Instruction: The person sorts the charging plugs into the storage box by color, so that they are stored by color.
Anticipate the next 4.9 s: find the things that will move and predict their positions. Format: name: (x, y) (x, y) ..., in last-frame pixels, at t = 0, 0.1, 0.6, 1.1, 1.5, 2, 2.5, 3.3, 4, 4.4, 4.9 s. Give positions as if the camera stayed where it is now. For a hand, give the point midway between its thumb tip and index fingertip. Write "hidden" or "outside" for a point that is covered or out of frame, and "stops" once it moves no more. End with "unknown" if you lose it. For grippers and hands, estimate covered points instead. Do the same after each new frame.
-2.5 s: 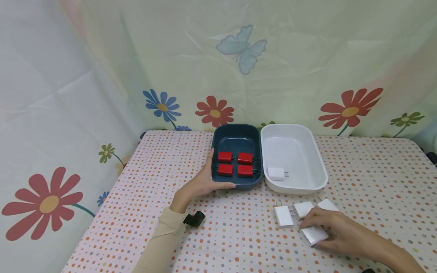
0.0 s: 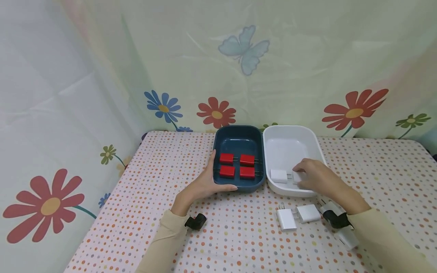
white charging plug: (330, 209) (330, 209) (330, 209) (330, 209) (330, 209) (334, 211) (333, 212) (344, 178) (287, 160) (281, 162) (278, 162)
right hand: (306, 179) (306, 178) (307, 175) (335, 183) (348, 199) (340, 209) (339, 209) (349, 177) (292, 159) (287, 162) (284, 162)

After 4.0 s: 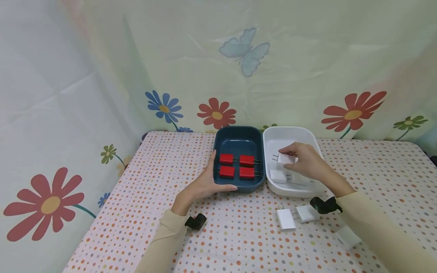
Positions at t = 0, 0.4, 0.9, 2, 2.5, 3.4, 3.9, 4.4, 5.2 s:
white charging plug: (286, 160) (280, 163) stops
white charging plug: (307, 213) (307, 213) (307, 213) (307, 213) (308, 214) (315, 218) (320, 178) (304, 163) (299, 163)
right hand: (291, 160) (286, 162) (283, 162) (290, 186) (313, 218) (318, 220) (327, 182) (309, 163) (306, 163)

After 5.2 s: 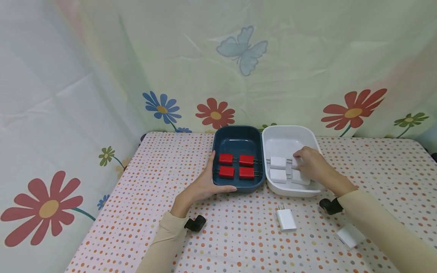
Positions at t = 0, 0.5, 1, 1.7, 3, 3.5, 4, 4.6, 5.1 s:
white charging plug: (351, 235) (351, 235) (351, 235) (351, 235) (335, 199) (299, 147) (293, 143) (294, 149) (295, 149)
right hand: (306, 163) (305, 162) (318, 168) (349, 225) (339, 199) (303, 149) (298, 144) (302, 149) (301, 149)

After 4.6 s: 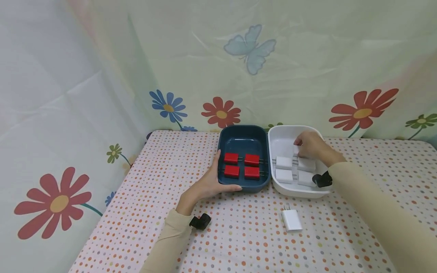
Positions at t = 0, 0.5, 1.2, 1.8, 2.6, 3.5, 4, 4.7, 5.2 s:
white charging plug: (292, 220) (292, 220) (292, 220) (292, 220) (293, 218) (290, 217) (291, 217) (302, 187) (295, 150)
right hand: (309, 149) (308, 149) (291, 164) (296, 218) (297, 222) (297, 218) (298, 217) (308, 189) (302, 152)

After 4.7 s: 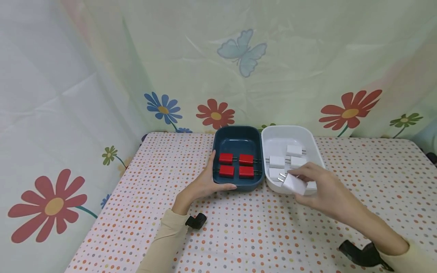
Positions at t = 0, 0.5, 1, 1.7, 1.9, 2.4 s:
white charging plug: (294, 184) (287, 149) (276, 148) stops
right hand: (299, 185) (294, 151) (284, 148) (281, 149) (280, 148) (293, 149)

